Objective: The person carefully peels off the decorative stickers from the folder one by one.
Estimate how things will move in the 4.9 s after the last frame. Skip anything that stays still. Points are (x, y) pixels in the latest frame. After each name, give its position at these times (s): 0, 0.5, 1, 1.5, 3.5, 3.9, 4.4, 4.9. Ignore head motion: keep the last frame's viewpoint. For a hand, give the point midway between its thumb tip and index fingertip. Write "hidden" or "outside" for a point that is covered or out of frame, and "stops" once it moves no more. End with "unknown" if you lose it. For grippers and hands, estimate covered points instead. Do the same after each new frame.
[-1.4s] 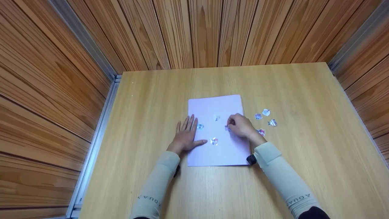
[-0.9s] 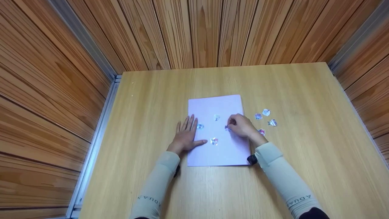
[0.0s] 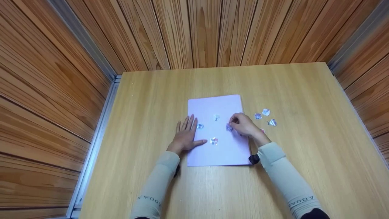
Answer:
purple shiny sticker: (229, 127) (235, 128) (244, 129) (254, 135) (264, 146) (264, 147) hidden hidden
right hand: (233, 124) (239, 125) (248, 127) (258, 133) (266, 142) (266, 138) (249, 127) (237, 124)

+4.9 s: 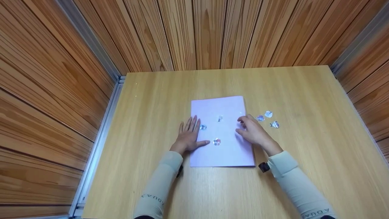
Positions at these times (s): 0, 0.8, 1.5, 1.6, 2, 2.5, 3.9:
right hand: (239, 125) (232, 122) (227, 120) stops

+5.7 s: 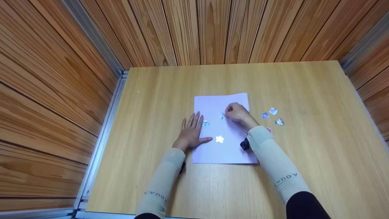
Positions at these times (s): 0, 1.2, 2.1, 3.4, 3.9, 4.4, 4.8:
pale blue-white shiny sticker: (222, 116) (222, 116) (225, 115) (234, 115) (243, 118) (255, 120) (262, 122)
right hand: (229, 115) (229, 114) (232, 114) (241, 114) (250, 117) (260, 120) (268, 121)

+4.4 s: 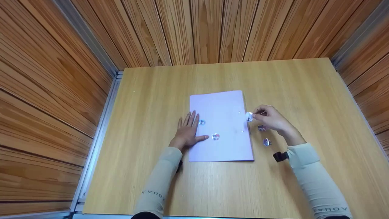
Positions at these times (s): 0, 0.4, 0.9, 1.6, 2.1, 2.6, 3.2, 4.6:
pale blue-white shiny sticker: (249, 116) (256, 119) (263, 125) (277, 140) (280, 144) stops
right hand: (255, 117) (263, 118) (270, 125) (284, 139) (285, 142) stops

